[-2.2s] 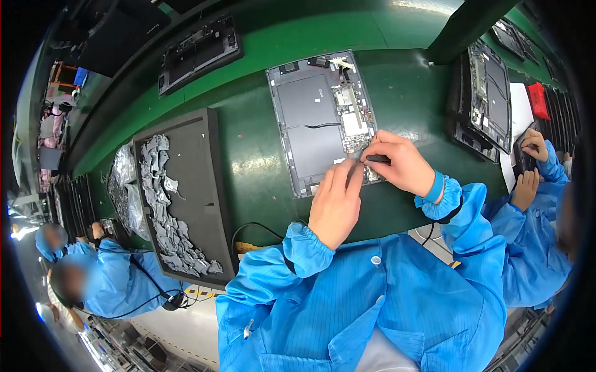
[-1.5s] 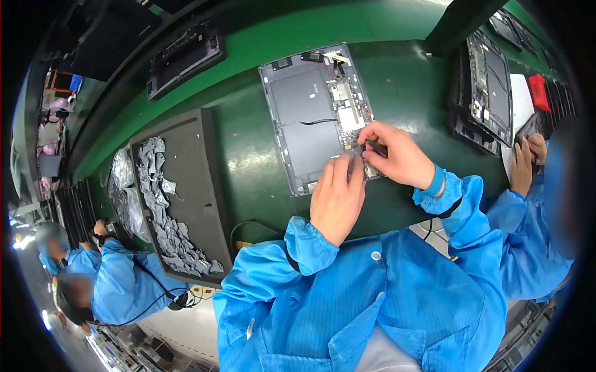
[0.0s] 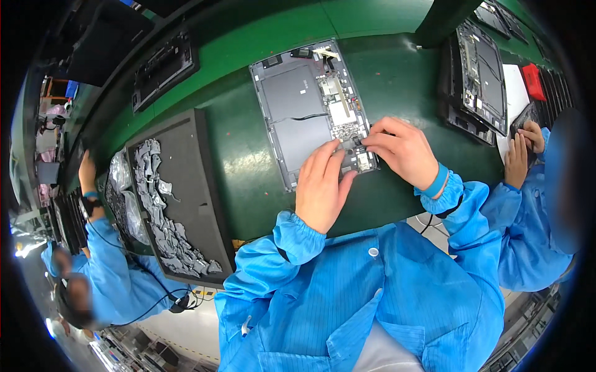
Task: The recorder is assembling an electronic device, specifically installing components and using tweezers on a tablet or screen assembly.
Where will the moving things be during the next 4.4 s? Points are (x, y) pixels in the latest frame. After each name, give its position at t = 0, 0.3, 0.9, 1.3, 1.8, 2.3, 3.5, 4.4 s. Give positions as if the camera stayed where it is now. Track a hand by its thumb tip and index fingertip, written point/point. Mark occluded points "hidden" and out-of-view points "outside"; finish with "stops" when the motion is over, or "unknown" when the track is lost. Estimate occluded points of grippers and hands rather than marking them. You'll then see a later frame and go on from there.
black tweezers: (367, 142) (365, 142) (374, 139) (364, 141) (386, 88) (351, 72) (371, 69) (372, 70)
gray adhesive patch: hidden hidden hidden hidden (129, 170) (274, 107) (322, 57) (327, 54)
left hand: (349, 173)/(342, 152) (351, 173)/(344, 152) (234, 184)/(233, 171) (162, 144)/(151, 145) (116, 171)/(122, 173) (259, 106)/(256, 104) (318, 57)/(322, 47) (337, 87)/(336, 80)
right hand: (373, 148)/(370, 143) (372, 149)/(367, 143) (372, 147)/(365, 139) (360, 146)/(356, 135) (370, 93)/(370, 87) (340, 77)/(348, 70) (359, 72)/(365, 66) (364, 70)/(367, 66)

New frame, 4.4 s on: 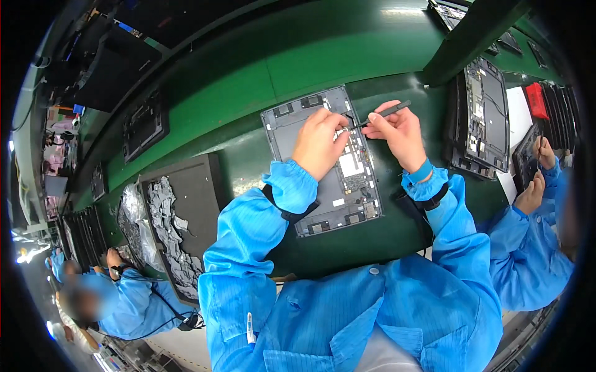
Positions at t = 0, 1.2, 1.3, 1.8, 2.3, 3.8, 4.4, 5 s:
open tablet assembly: (323, 162) (323, 162) (323, 162) (323, 162) (323, 162) (245, 80) (167, 108) (167, 108)
black tweezers: (380, 114) (382, 114) (382, 114) (381, 115) (392, 113) (386, 135) (369, 172) (367, 172)
left hand: (346, 133)/(344, 125) (344, 134)/(347, 121) (344, 135)/(348, 121) (343, 136)/(351, 122) (343, 134)/(352, 121) (214, 91)/(217, 89) outside outside
right hand: (372, 115)/(375, 110) (369, 115)/(374, 109) (369, 115)/(374, 109) (369, 115)/(375, 112) (383, 116)/(383, 111) (371, 137)/(363, 137) (360, 177)/(355, 175) (364, 175)/(359, 172)

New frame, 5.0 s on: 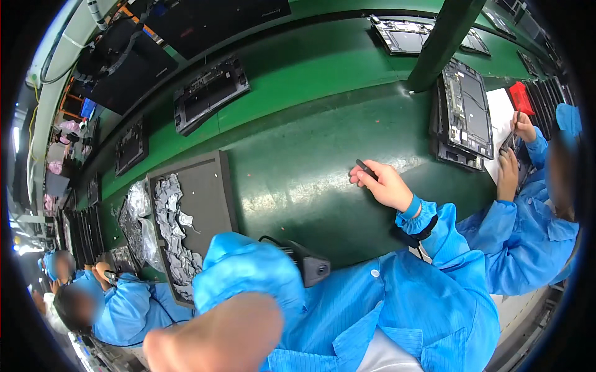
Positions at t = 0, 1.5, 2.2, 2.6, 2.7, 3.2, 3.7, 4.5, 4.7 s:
open tablet assembly: (402, 35) (402, 35) (400, 36) (363, 43) (350, 64) (328, 161) stops
black tweezers: (367, 170) hidden hidden hidden hidden (381, 196) (371, 195) (370, 190) (375, 177)
left hand: outside (342, 43)/(366, 61) (374, 45)/(361, 42) (313, 42)/(310, 43) (285, 55)/(287, 56) (297, 106)/(296, 99) (352, 200)/(354, 193) (357, 212)/(361, 196) (356, 214)/(360, 196)
right hand: (364, 172)/(360, 171) (418, 183)/(415, 196) (504, 326)/(485, 327) (491, 321)/(482, 324) (477, 251)/(470, 264) (379, 198)/(372, 189) (375, 197)/(369, 190) (372, 193)/(367, 185) (369, 188)/(367, 178)

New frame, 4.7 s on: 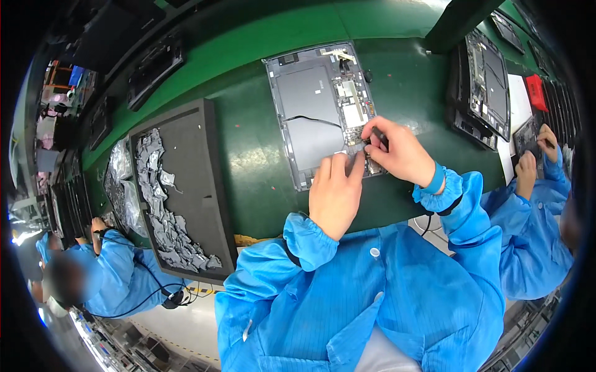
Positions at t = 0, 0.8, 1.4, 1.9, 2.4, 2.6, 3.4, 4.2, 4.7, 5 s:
black tweezers: (379, 138) (394, 144) (395, 138) (380, 147) (393, 138) (377, 145) (372, 142) (375, 142) (378, 77) (362, 72)
gray adhesive patch: hidden hidden hidden hidden hidden hidden hidden hidden (198, 165) (281, 99)
right hand: (371, 150)/(370, 138) (378, 157)/(387, 143) (389, 148)/(394, 133) (385, 158)/(380, 149) (381, 156)/(373, 151) (381, 152)/(375, 147) (383, 150)/(373, 146) (378, 144)/(372, 135) (371, 87)/(371, 74) (355, 81)/(362, 68)

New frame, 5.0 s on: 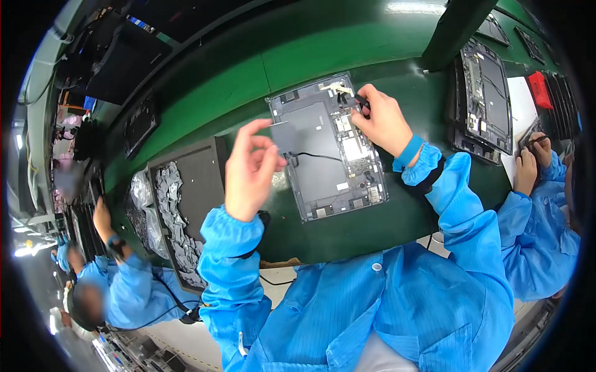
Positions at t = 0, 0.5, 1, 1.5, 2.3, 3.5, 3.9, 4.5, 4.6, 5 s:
black tweezers: (361, 101) (390, 110) (386, 104) stops
gray adhesive patch: (285, 138) (339, 99) (343, 93) (342, 92) stops
left hand: (274, 149)/(264, 119) (333, 108)/(341, 84) (334, 105)/(343, 83) unknown
right hand: (355, 111)/(361, 97) (389, 92)/(384, 107) (376, 109)/(380, 100) (381, 104)/(383, 101) (378, 105)/(382, 102) (379, 106)/(383, 99) stops

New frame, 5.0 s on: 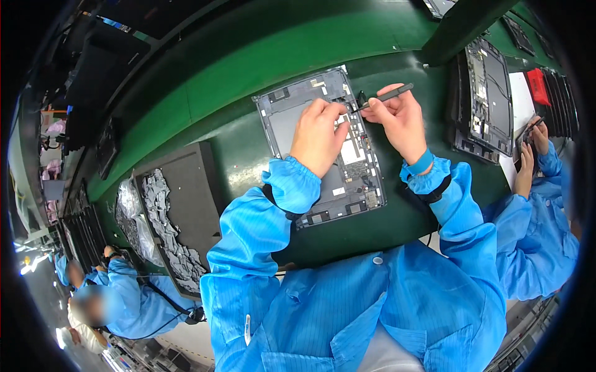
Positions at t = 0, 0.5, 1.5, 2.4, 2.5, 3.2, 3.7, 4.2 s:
open tablet assembly: (321, 149) (321, 149) (321, 149) (321, 149) (321, 147) (189, 74) (175, 88) (175, 88)
open tablet assembly: hidden hidden (432, 3) (432, 3) (432, 3) (432, 3) outside outside
black tweezers: (386, 97) (387, 97) (381, 107) (381, 133) (375, 130) (378, 166) (382, 170) (385, 174)
left hand: (344, 123)/(343, 110) (346, 126)/(351, 108) (345, 124)/(350, 106) (271, 131)/(256, 125) (277, 142)/(262, 135) (181, 84)/(186, 87) (369, 10)/(361, 21) outside

